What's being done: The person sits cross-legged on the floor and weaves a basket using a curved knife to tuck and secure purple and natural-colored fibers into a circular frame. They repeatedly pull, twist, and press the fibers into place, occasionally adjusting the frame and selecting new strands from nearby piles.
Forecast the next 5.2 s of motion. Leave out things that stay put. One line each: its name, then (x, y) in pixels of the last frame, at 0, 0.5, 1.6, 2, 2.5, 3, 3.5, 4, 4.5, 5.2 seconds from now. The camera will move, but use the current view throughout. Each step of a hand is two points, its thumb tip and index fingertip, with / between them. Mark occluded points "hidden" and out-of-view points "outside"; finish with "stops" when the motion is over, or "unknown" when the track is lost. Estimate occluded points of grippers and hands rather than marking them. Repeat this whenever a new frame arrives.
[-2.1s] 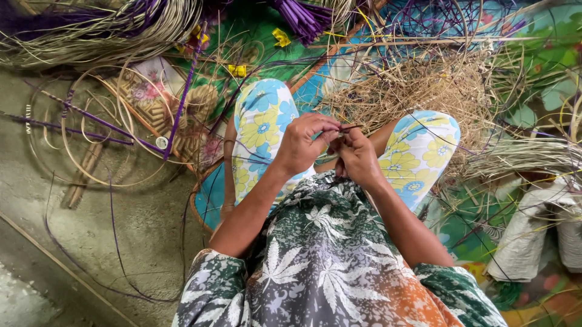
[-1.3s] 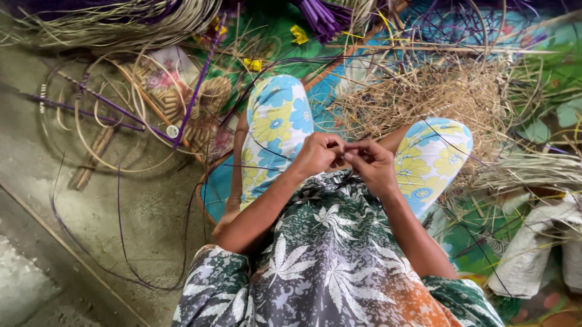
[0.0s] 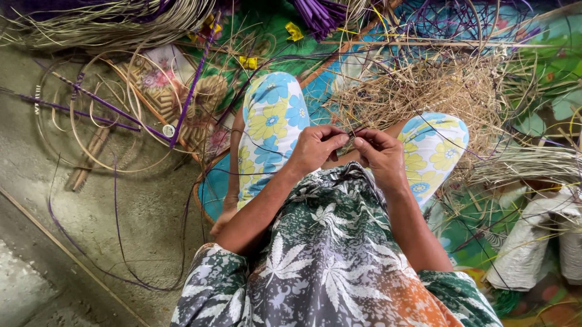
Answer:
thin wooden stick: (366, 163) (365, 161) (370, 161) (370, 161) (374, 162) (395, 172) (425, 178) (413, 181) (380, 193) (377, 207)
long purple fiber strand: (352, 134) (354, 133) (356, 132) (358, 131) (358, 131) (358, 130) (359, 131) (357, 134) (363, 159) (364, 168)
left hand: (347, 138)/(348, 136) (348, 137)/(350, 135) (352, 133)/(353, 131) (353, 133)/(355, 130) (353, 134)/(356, 132) (354, 131)/(355, 131) (356, 131)/(353, 141) (359, 138)/(354, 137) (363, 161)/(360, 161) (363, 171)/(360, 166)
right hand: (354, 140)/(356, 134) (357, 138)/(358, 133) (357, 137)/(359, 130) (359, 136)/(362, 130) (360, 136)/(363, 132) (356, 136)/(360, 129) (361, 135)/(362, 131) (362, 142)/(363, 133) (370, 167)/(365, 156) (364, 179)/(362, 166)

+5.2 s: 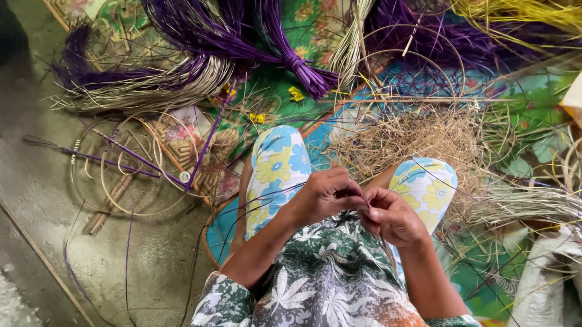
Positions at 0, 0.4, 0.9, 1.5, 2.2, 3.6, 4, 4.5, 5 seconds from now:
thin wooden stick: (382, 238) (375, 215) (379, 224) (376, 203) (379, 194) (371, 190) stops
long purple fiber strand: (366, 202) (364, 183) (362, 184) (362, 167) (358, 170) stops
left hand: (365, 202)/(362, 198) (364, 188)/(362, 185) (363, 183)/(358, 186) (355, 172)/(358, 173) (357, 172)/(357, 172) (353, 169)/(355, 169) stops
right hand: (369, 213)/(365, 202) (369, 191)/(370, 185) (367, 187)/(364, 185) (369, 171)/(366, 168) (357, 172)/(363, 172) (364, 177)/(365, 172) (361, 172)/(364, 169) (358, 176)/(362, 171) (364, 180)/(364, 173)

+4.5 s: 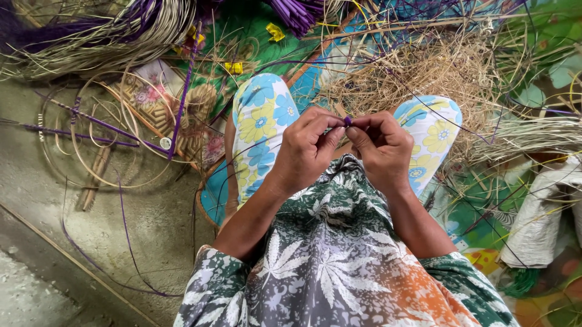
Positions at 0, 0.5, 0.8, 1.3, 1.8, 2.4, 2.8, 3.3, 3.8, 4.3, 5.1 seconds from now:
thin wooden stick: (364, 147) (364, 148) (365, 149) (365, 150) (363, 148) (366, 146) (369, 146) (392, 159) (366, 149) (389, 155) (373, 149)
right hand: (348, 128)/(352, 122) (355, 132)/(355, 124) (350, 131)/(350, 120) (347, 133)/(347, 123) (354, 132)/(354, 121) (355, 129)/(356, 118) (356, 129)/(357, 117) (353, 125)/(356, 118) (359, 135)/(353, 130) (357, 126)/(361, 120) (347, 136)/(355, 129)

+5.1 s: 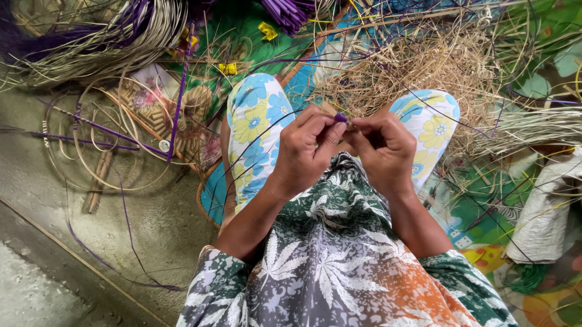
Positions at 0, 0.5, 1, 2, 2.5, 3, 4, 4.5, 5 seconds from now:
thin wooden stick: (371, 145) (367, 142) (359, 146) (365, 158) (386, 178) (377, 185) (372, 176) (370, 184) (372, 169)
long purple fiber strand: (341, 118) (347, 113) (343, 119) (350, 138) (381, 166) (372, 176) (367, 165) (364, 174) (366, 158)
round rattan hoop: hidden hidden hidden hidden (368, 32) (368, 32) (337, 42) (359, 32) (366, 57)
left hand: (343, 122)/(343, 129) (339, 123)/(336, 129) (340, 125)/(338, 134) (347, 130)/(340, 121) (312, 34)/(311, 30) (308, 4)/(313, 15) (280, 65)/(271, 72) (294, 13)/(294, 3) unknown
right hand: (345, 132)/(353, 125) (357, 127)/(355, 123) (343, 131)/(348, 117) (350, 146)/(348, 139) (383, 175)/(380, 168) (376, 181)/(372, 172) (372, 174)/(369, 166) (371, 181)/(366, 173) (370, 166)/(368, 158)

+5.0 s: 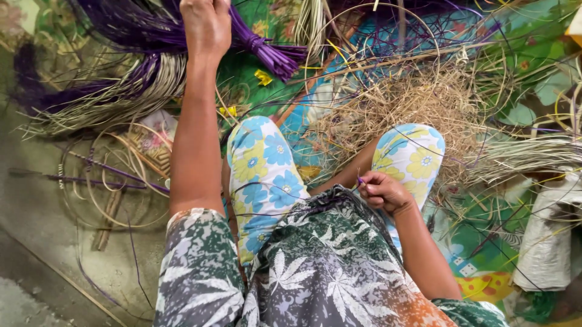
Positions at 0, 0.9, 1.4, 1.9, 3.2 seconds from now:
thin wooden stick: (367, 193) (354, 158) (357, 165) (355, 160) (355, 169)
long purple fiber strand: (360, 182) (321, 68) (320, 71) (319, 66) (325, 82)
round rattan hoop: (348, 93) (368, 167) (372, 167) stops
right hand: (365, 189)/(362, 182) (326, 86)/(329, 81) (324, 86)/(330, 82) (327, 78)/(329, 79) (338, 68)/(337, 87)

